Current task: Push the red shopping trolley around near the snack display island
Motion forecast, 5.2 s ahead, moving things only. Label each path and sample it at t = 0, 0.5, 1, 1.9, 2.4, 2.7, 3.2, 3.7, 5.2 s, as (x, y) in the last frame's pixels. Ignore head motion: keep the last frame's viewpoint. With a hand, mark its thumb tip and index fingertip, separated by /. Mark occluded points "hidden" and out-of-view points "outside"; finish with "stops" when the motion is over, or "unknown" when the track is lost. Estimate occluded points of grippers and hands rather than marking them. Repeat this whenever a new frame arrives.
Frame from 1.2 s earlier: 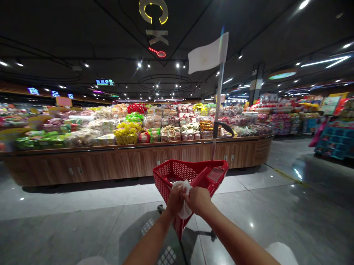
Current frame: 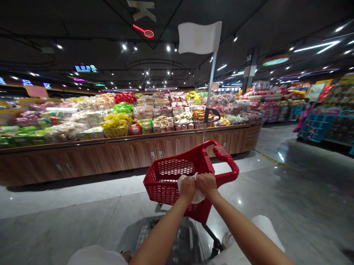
red shopping trolley with white flag: (185, 180) (186, 183) (192, 177) (197, 177) (190, 172) (186, 170) (176, 175) (169, 177) (167, 176)
white cleaning wipe: (192, 188) (156, 193) (175, 197) (166, 195) (165, 198) (171, 200) (166, 206) (165, 213) (169, 213)
left hand: (194, 180)/(197, 180) (160, 187)/(163, 184) (176, 193)/(179, 188) (167, 193)/(173, 190) (168, 196)/(171, 190) (170, 196)/(176, 192) (166, 204)/(170, 196) (165, 210)/(168, 202) (172, 190)/(175, 195)
right hand: (199, 178)/(199, 181) (200, 177)/(202, 182) (204, 175)/(205, 176) (189, 192)/(189, 197) (174, 208)/(172, 196) (190, 198)/(186, 196) (173, 191)/(171, 187) (158, 172)/(158, 176) (186, 210)/(178, 197)

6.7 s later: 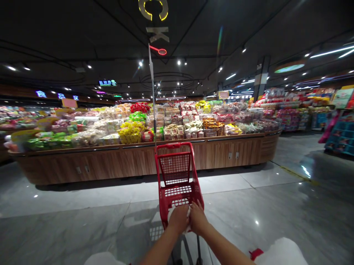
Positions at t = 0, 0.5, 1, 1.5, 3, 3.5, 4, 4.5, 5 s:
red shopping trolley with white flag: (178, 184) (182, 188) (184, 193) (182, 195) (179, 191) (192, 191) (200, 184) (196, 182) (195, 180)
white cleaning wipe: (181, 219) (180, 217) (171, 202) (164, 197) (133, 183) (157, 192) (173, 172) (189, 181) (183, 173)
left hand: (188, 217)/(188, 211) (180, 227)/(183, 219) (174, 202)/(176, 200) (168, 197)/(167, 193) (136, 183)/(140, 179) (163, 190)/(164, 188) (170, 174)/(174, 169) (194, 187)/(199, 180) (197, 176)/(198, 175)
right hand: (188, 220)/(184, 209) (205, 219)/(204, 217) (200, 209)/(202, 213) (195, 204)/(200, 207) (198, 198)/(196, 193) (167, 186)/(166, 186) (207, 176)/(204, 185) (205, 177)/(206, 170) (199, 177)/(201, 185)

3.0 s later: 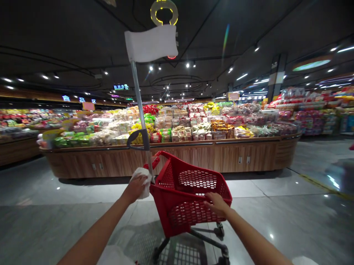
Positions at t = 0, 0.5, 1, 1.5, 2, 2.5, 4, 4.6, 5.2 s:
red shopping trolley with white flag: (185, 194) (198, 195) (207, 188) (203, 186) (202, 183) (195, 184) (189, 187) stops
white cleaning wipe: (142, 183) (164, 193) (180, 174) (196, 184) (190, 176) (179, 172) (177, 176) (178, 178) (185, 177)
left hand: (145, 183)/(148, 179) (170, 192)/(171, 189) (177, 176)/(182, 171) (201, 191)/(206, 184) (205, 179)/(205, 179) (186, 167)/(183, 172) (180, 177)/(184, 173) (186, 176)/(187, 175) (190, 182)/(193, 181)
right hand: (205, 203)/(204, 198) (174, 188)/(172, 188) (215, 180)/(211, 190) (213, 182)/(214, 174) (206, 181)/(208, 189) (206, 182)/(209, 189) (195, 179)/(196, 181) stops

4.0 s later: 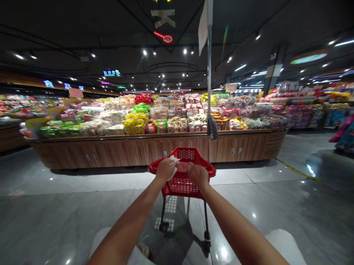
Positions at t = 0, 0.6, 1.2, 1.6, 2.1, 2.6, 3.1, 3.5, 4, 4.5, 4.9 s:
red shopping trolley with white flag: (184, 174) (185, 175) (185, 174) (185, 175) (181, 175) (181, 183) (177, 184) (176, 186) (178, 186) stops
white cleaning wipe: (172, 165) (173, 167) (180, 166) (162, 175) (193, 187) (166, 181) (184, 184) (182, 186) (166, 192) (194, 187) (158, 191)
left hand: (175, 166)/(179, 162) (181, 165)/(182, 164) (185, 170)/(188, 169) (164, 175)/(165, 174) (200, 184)/(202, 177) (170, 178)/(173, 176) (190, 180)/(190, 177) (187, 182)/(189, 179) (169, 188)/(172, 187) (199, 182)/(200, 181) (163, 188)/(165, 188)
right hand: (190, 167)/(190, 169) (190, 167)/(191, 169) (191, 168)/(191, 169) (200, 168)/(198, 165) (194, 167)/(191, 163) (202, 174)/(209, 178) (202, 172)/(206, 177) (201, 172)/(205, 177) (209, 173)/(213, 178) (207, 173)/(210, 178) (209, 171)/(212, 176)

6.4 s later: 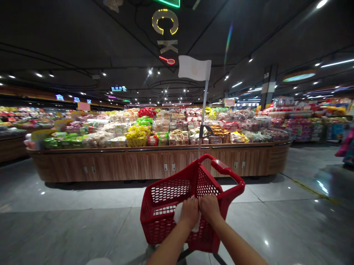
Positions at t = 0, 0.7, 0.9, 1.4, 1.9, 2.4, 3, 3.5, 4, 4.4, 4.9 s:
red shopping trolley with white flag: (185, 205) (188, 206) (189, 205) (188, 203) (186, 201) (187, 200) (190, 203) (190, 201) (188, 204) (189, 202) (190, 200)
white cleaning wipe: (187, 214) (187, 222) (193, 216) (168, 223) (185, 214) (167, 223) (179, 221) (168, 219) (185, 216) (157, 224) (185, 215)
left hand: (194, 206)/(196, 205) (188, 218)/(189, 210) (196, 212)/(196, 209) (167, 220)/(168, 217) (187, 207)/(188, 206) (168, 219)/(168, 219) (181, 214)/(184, 209) (173, 209)/(173, 208) (188, 204)/(188, 208) (161, 217)/(160, 218) (190, 209)/(190, 207)
right hand: (200, 200)/(201, 206) (205, 198)/(206, 206) (205, 199)/(205, 206) (205, 197)/(205, 203) (195, 198)/(196, 203) (194, 205)/(198, 203) (191, 210)/(194, 209) (191, 206)/(194, 204) (193, 209)/(193, 208) (191, 208)/(194, 206) (195, 207)/(197, 205)

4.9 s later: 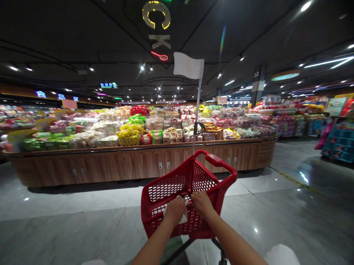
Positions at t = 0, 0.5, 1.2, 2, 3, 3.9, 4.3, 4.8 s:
red shopping trolley with white flag: (185, 197) (188, 196) (197, 196) (194, 189) (178, 193) (175, 201) stops
white cleaning wipe: (180, 212) (162, 228) (176, 231) (186, 220) (175, 216) (145, 188) (178, 213) (183, 211)
left hand: (185, 206)/(185, 204) (162, 225)/(165, 220) (173, 240)/(177, 230) (186, 218)/(187, 212) (174, 223)/(182, 222) (143, 189)/(150, 184) (180, 213)/(188, 203) (191, 210)/(187, 207)
right hand: (190, 203)/(192, 201) (197, 199)/(200, 199) (191, 211)/(193, 221) (198, 222)/(194, 218) (200, 206)/(202, 215) (199, 225)/(203, 230) (190, 212)/(189, 215) (193, 211)/(193, 214)

